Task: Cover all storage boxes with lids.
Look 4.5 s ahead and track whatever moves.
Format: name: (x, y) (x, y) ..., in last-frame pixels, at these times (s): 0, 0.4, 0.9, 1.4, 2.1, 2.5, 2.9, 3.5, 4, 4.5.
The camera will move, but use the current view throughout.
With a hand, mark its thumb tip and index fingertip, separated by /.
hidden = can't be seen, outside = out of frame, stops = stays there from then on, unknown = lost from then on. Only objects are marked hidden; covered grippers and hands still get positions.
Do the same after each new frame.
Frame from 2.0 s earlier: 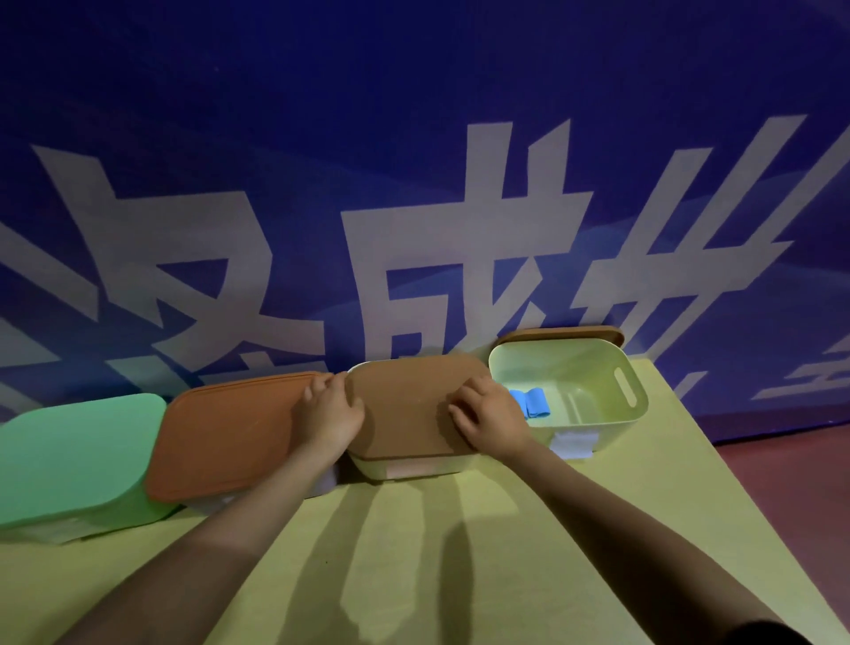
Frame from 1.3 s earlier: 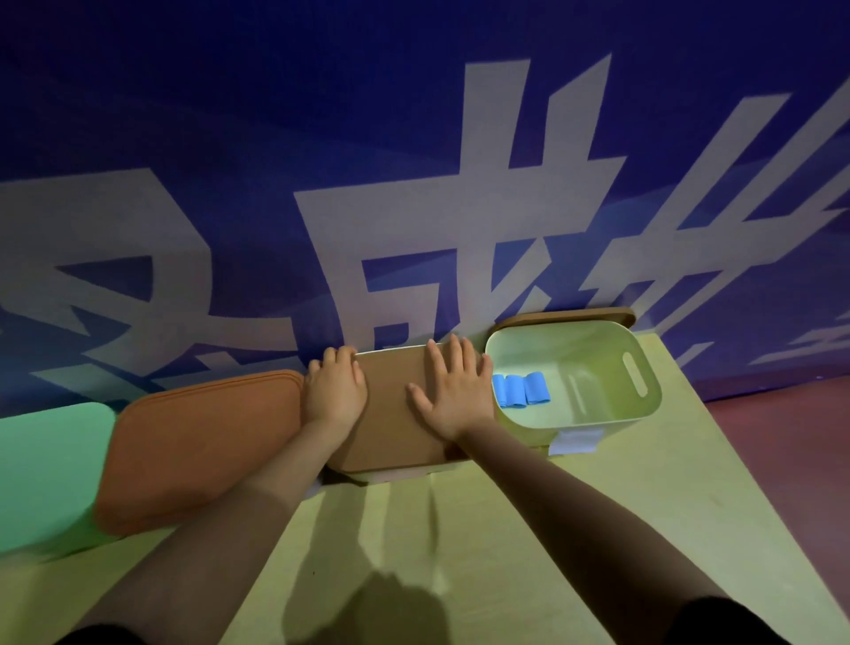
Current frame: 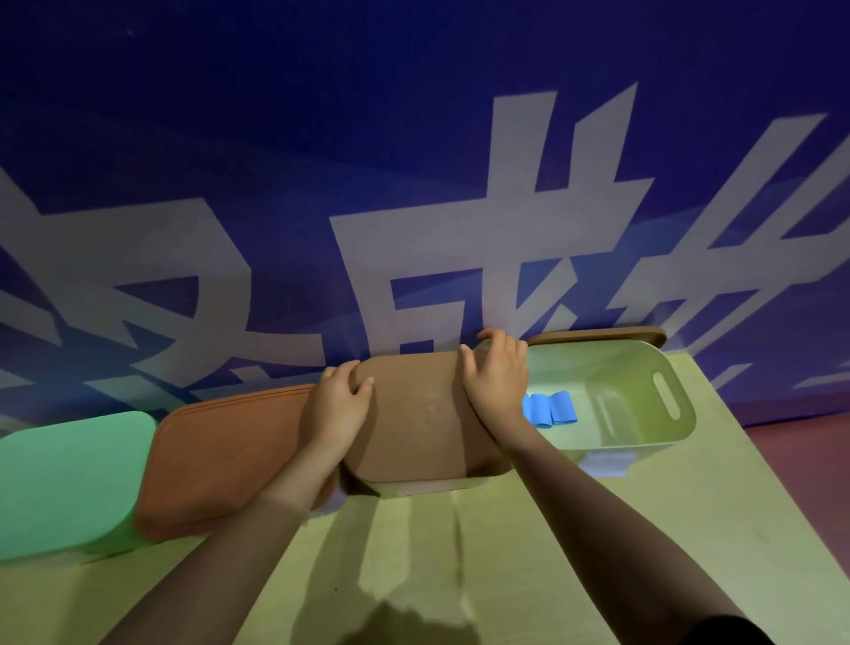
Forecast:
left hand: (369, 374)/(355, 360) (352, 373)/(356, 374) (357, 371)/(359, 372) (355, 373)/(355, 379) (359, 383)/(355, 376) (352, 403)/(340, 394) (366, 402)/(345, 376) (360, 385)/(359, 373) (358, 381)/(364, 376) (361, 423)/(358, 395)
right hand: (468, 345)/(481, 337) (461, 365)/(465, 354) (461, 368)/(460, 356) (460, 368)/(459, 353) (494, 414)/(510, 389) (494, 407)/(505, 386) (490, 413)/(499, 395) (484, 421)/(499, 398) (426, 451)/(457, 421) (428, 448)/(455, 411)

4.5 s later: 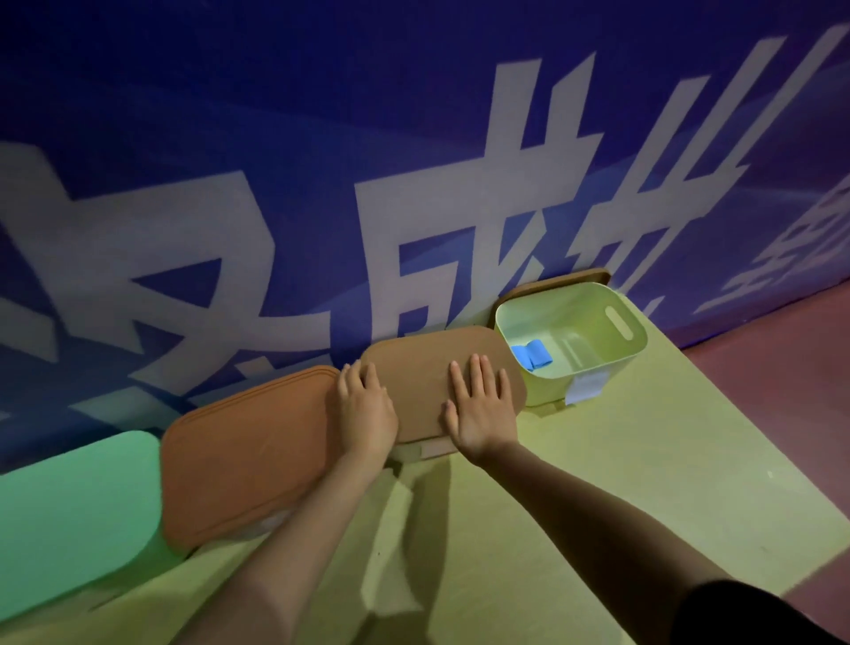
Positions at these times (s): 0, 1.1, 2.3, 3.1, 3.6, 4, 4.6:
brown box lid: (554, 282) (554, 282) (547, 289) (587, 319) (585, 337) (573, 341) (565, 333)
left hand: (378, 391)/(369, 368) (371, 428)/(366, 429) (533, 367)/(492, 358) (520, 327)/(500, 313) (523, 359)/(502, 344) (522, 333)/(499, 322) (506, 307)/(496, 304)
right hand: (447, 399)/(459, 366) (471, 412)/(462, 383) (584, 279)/(579, 280) (638, 341)/(624, 332) (635, 362)/(626, 360) (610, 311)/(618, 293) (611, 304)/(619, 286)

